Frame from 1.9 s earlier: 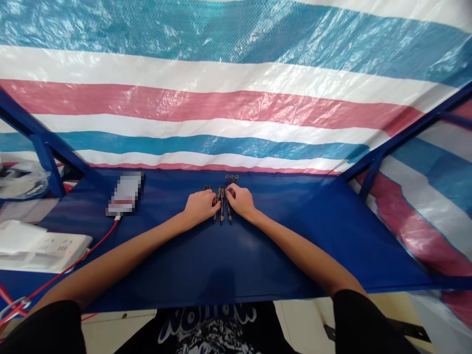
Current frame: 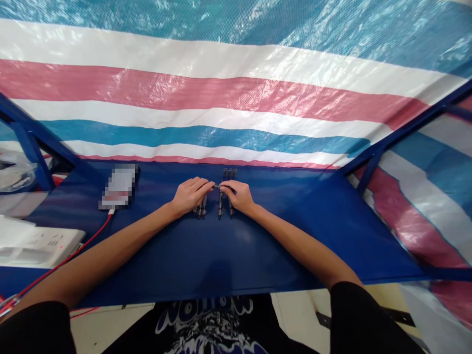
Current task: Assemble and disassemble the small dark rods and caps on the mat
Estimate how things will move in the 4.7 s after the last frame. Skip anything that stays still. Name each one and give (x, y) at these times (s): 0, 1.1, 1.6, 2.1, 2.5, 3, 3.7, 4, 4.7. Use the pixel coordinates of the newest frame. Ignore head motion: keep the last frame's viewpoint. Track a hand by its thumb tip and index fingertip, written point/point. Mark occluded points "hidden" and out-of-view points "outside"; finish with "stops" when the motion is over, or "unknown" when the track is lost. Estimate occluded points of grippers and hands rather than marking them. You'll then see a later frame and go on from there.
right hand: (221, 186)/(218, 186) (221, 187)/(220, 189) (221, 186)/(221, 191) (220, 190)/(219, 191) (219, 191)/(218, 191) stops

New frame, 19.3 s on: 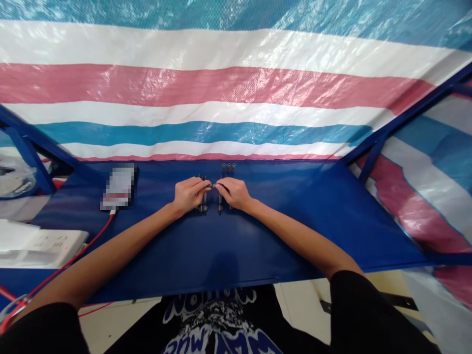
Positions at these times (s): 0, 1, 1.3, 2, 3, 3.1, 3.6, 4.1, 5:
left hand: (209, 186)/(210, 184) (211, 187)/(211, 183) (211, 187)/(211, 184) (211, 189)/(213, 186) (211, 188)/(214, 191) (213, 187)/(212, 200) (210, 182)/(212, 182) (204, 181)/(215, 177) (202, 186)/(212, 182)
right hand: (217, 186)/(215, 186) (217, 185)/(215, 185) (216, 185)/(216, 186) (215, 190)/(224, 196) (220, 188)/(220, 191) (220, 185)/(218, 192) (215, 184)/(224, 194) (216, 174)/(219, 190) (213, 179)/(215, 191)

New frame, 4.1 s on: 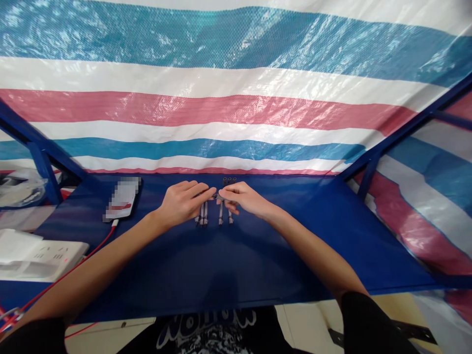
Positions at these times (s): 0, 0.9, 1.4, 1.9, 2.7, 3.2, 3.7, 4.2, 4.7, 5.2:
left hand: (207, 195)/(216, 191) (204, 200)/(214, 196) (204, 196)/(215, 194) (207, 200)/(216, 197) (204, 196)/(214, 197) (206, 194)/(213, 197) (206, 195)/(211, 198) (208, 194)/(211, 200) (205, 189)/(211, 189) (207, 190)/(212, 190)
right hand: (218, 189)/(220, 204) (215, 193)/(216, 205) (218, 193)/(219, 201) (217, 198)/(218, 200) (219, 197)/(219, 197) (220, 196)/(219, 198) (216, 196)/(214, 198) (217, 198)/(214, 202) (222, 187)/(219, 185) (220, 186)/(228, 201)

